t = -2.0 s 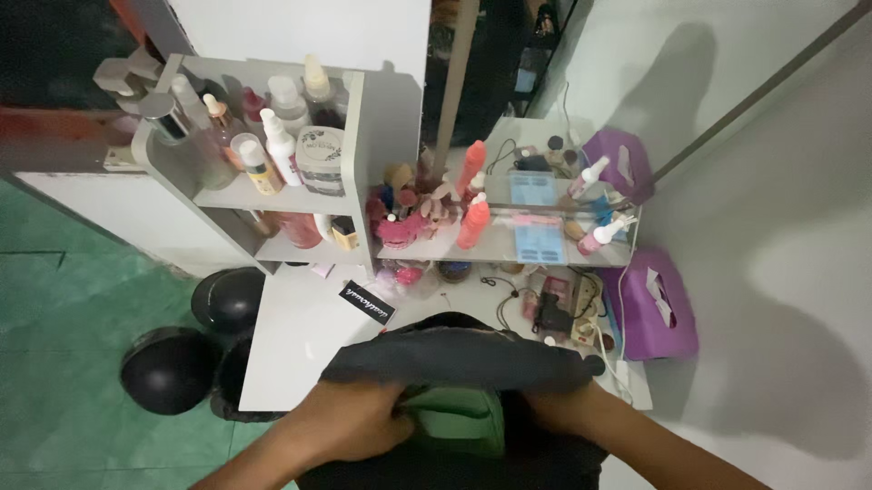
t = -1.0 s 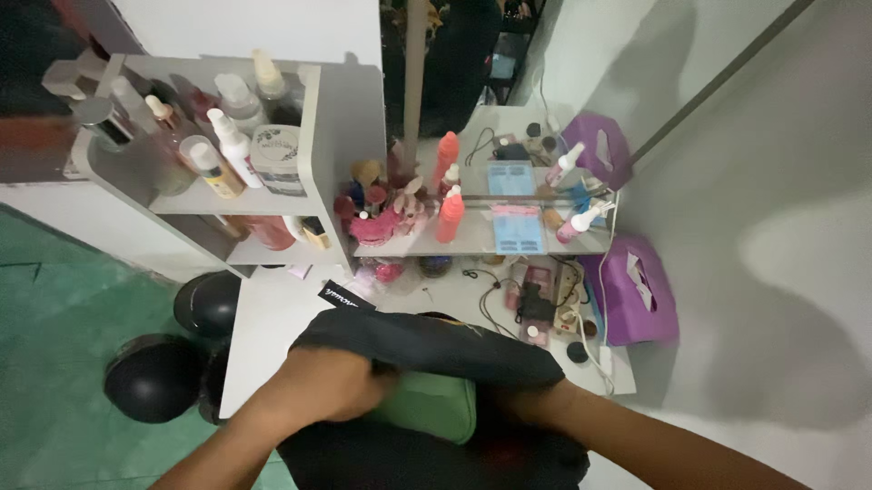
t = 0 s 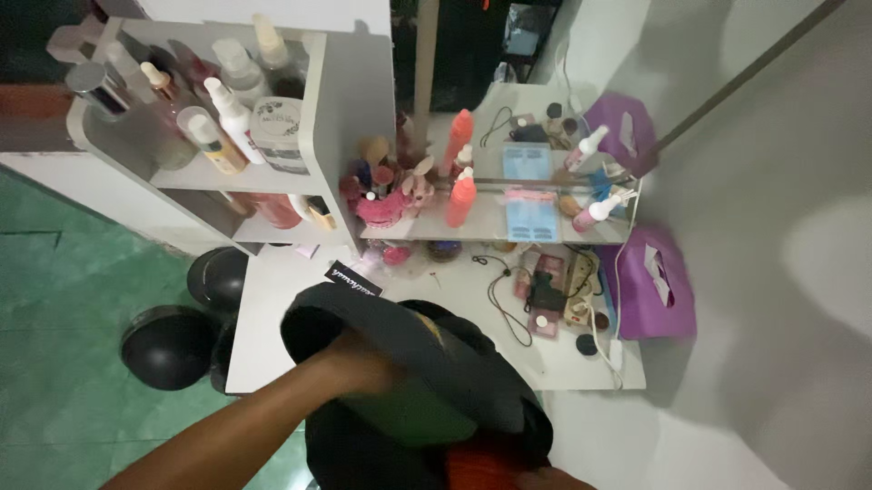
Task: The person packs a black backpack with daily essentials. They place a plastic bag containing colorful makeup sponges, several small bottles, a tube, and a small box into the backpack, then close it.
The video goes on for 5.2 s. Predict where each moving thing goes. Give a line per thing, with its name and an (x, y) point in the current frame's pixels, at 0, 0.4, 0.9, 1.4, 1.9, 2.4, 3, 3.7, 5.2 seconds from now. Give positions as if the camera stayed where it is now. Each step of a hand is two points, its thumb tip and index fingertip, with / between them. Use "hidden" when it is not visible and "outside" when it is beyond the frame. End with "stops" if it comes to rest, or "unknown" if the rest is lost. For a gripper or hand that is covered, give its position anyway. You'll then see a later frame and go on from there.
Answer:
black backpack: (422, 402) (416, 394) (420, 380) (423, 370) (419, 372) (455, 366) (467, 381) (465, 359) (451, 367)
green pouch: (409, 411) (416, 397) (403, 398) hidden hidden hidden (447, 372) hidden (422, 382)
left hand: (415, 357)/(426, 339) (394, 359)/(391, 351) (409, 347)/(406, 324) (410, 330)/(414, 308) (410, 314)/(420, 293) (420, 326)/(444, 306) (430, 342)/(462, 332) (429, 390)/(463, 355) outside
right hand: (464, 467)/(448, 449) (468, 460)/(455, 445) (469, 456)/(459, 444) (470, 455)/(463, 445) (476, 449)/(472, 444) (536, 374)/(532, 374) (524, 382)/(531, 372) (548, 294)/(550, 281) (554, 358)/(554, 275)

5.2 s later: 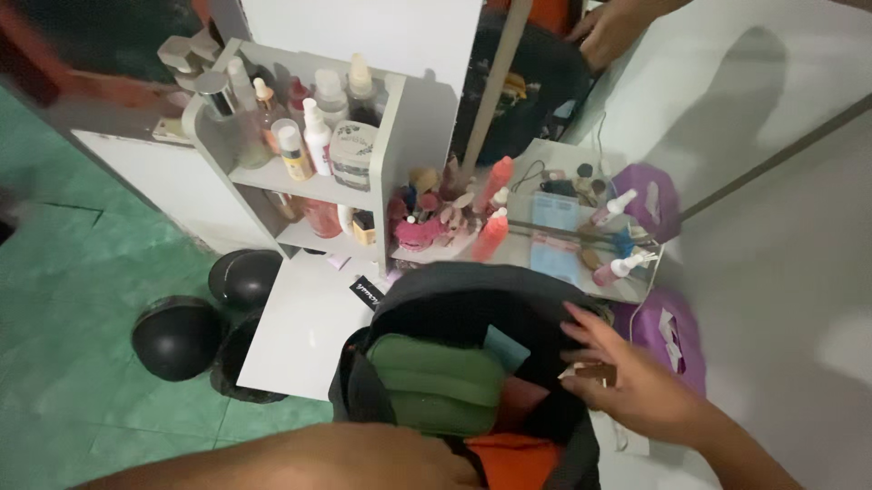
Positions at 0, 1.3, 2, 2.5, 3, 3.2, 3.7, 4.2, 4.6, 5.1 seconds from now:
black backpack: (466, 374) (483, 368) (457, 374) (465, 371) (447, 374) (448, 370) (475, 394) stops
clear plastic bag of makeup sponges: (391, 278) (391, 278) (391, 278) (391, 278) (401, 281) (398, 284) (413, 283) (471, 309) (488, 305) (500, 310)
left hand: outside (419, 435)/(442, 324) (366, 436)/(432, 422) (359, 436)/(413, 418) (366, 440)/(404, 413) (364, 439)/(404, 412) (390, 375)/(363, 365) (460, 353)/(457, 250) (480, 319)/(476, 279) (456, 278)/(481, 278)
right hand: (563, 381)/(569, 308) (590, 385)/(553, 344) (550, 417)/(528, 396) (439, 310)/(425, 295) (415, 297)/(418, 293) (413, 294)/(407, 289) (442, 275)/(434, 273) (531, 273)/(518, 274) (546, 318)/(535, 272) (540, 300)/(549, 299)

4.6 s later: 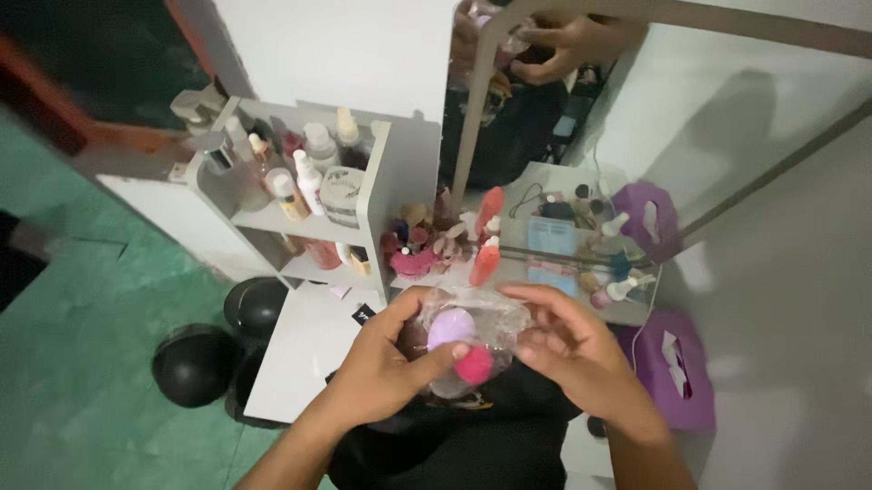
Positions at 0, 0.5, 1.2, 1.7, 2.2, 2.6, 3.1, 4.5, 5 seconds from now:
clear plastic bag of makeup sponges: (466, 340) (486, 343) (533, 314) (490, 289) (476, 282) (492, 282) (488, 290) (497, 257) (508, 256)
left hand: (460, 354)/(457, 314) (438, 314)/(465, 311) (455, 319)/(483, 275) (493, 303)/(480, 278) (464, 296)/(451, 279) (465, 298)/(447, 273) (430, 276)/(449, 285) (448, 292)/(453, 285) (471, 355)/(458, 285)
right hand: (526, 347)/(514, 303) (521, 330)/(530, 328) (537, 261)/(545, 265) (535, 258)/(528, 216) (495, 317)/(486, 280) (497, 315)/(493, 267) (499, 324)/(489, 279) (508, 270)/(501, 225) (515, 262)/(512, 220)

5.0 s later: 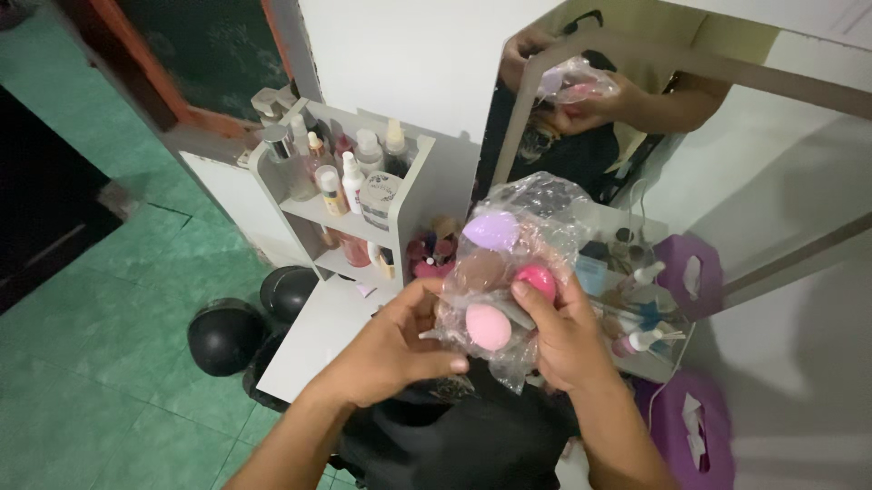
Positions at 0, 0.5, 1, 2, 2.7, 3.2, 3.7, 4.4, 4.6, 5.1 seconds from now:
clear plastic bag of makeup sponges: (507, 275) (517, 279) (476, 290) (476, 287) (523, 277) (495, 290) (439, 282) (447, 296) (455, 316) (434, 312)
left hand: (457, 365)/(460, 295) (432, 378)/(456, 316) (447, 266)/(463, 251) (439, 284)/(449, 273) (477, 306)/(468, 262) (456, 281)/(463, 279) (395, 258)/(404, 266) (410, 282)/(410, 279) (421, 291)/(414, 288) (409, 305)/(403, 294)
right hand: (522, 287)/(529, 247) (532, 292)/(539, 248) (521, 280)/(494, 276) (523, 278)/(507, 280) (564, 259)/(552, 269) (548, 276)/(526, 263) (448, 354)/(440, 313) (442, 343)/(442, 318) (427, 362)/(436, 306) (439, 332)/(424, 318)

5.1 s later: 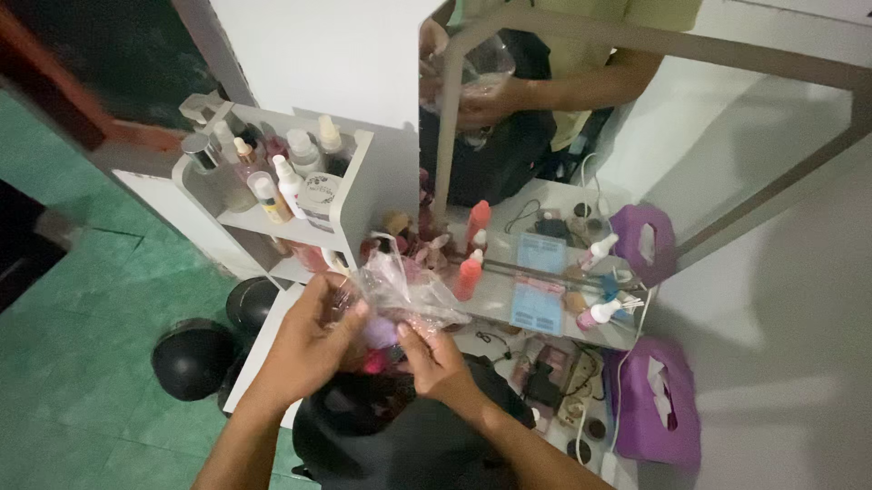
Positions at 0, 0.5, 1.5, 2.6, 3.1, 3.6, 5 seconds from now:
left hand: (362, 307)/(357, 297) (369, 300)/(380, 308) (391, 300)/(389, 310) (385, 306)/(383, 322) (385, 306)/(384, 319) (383, 310)/(384, 322) (390, 309)/(385, 328)
right hand: (401, 330)/(387, 316) (410, 330)/(409, 306) (514, 368)/(513, 346) (508, 358)/(518, 353) (510, 364)/(516, 338) (513, 363)/(525, 358) (515, 336)/(518, 334)

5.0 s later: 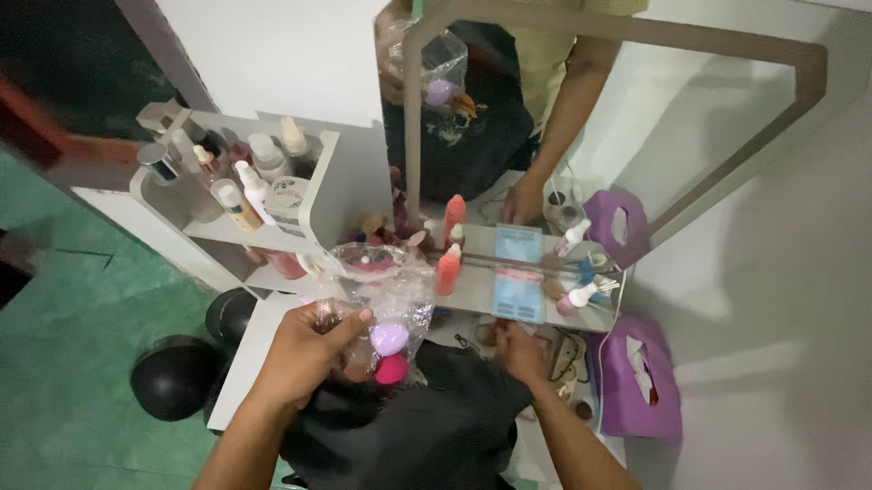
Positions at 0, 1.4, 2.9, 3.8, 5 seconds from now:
clear plastic bag of makeup sponges: (379, 313) (375, 314) (371, 326) (373, 324) (391, 300)
left hand: (367, 313)/(363, 332) (361, 318)/(363, 328) (357, 324)/(357, 342) (359, 323)/(361, 339) (366, 288)/(382, 309)
right hand: (498, 332)/(501, 329) (544, 326)/(519, 324) (463, 348)/(455, 341) (491, 370)/(486, 359) (485, 310)/(474, 285)

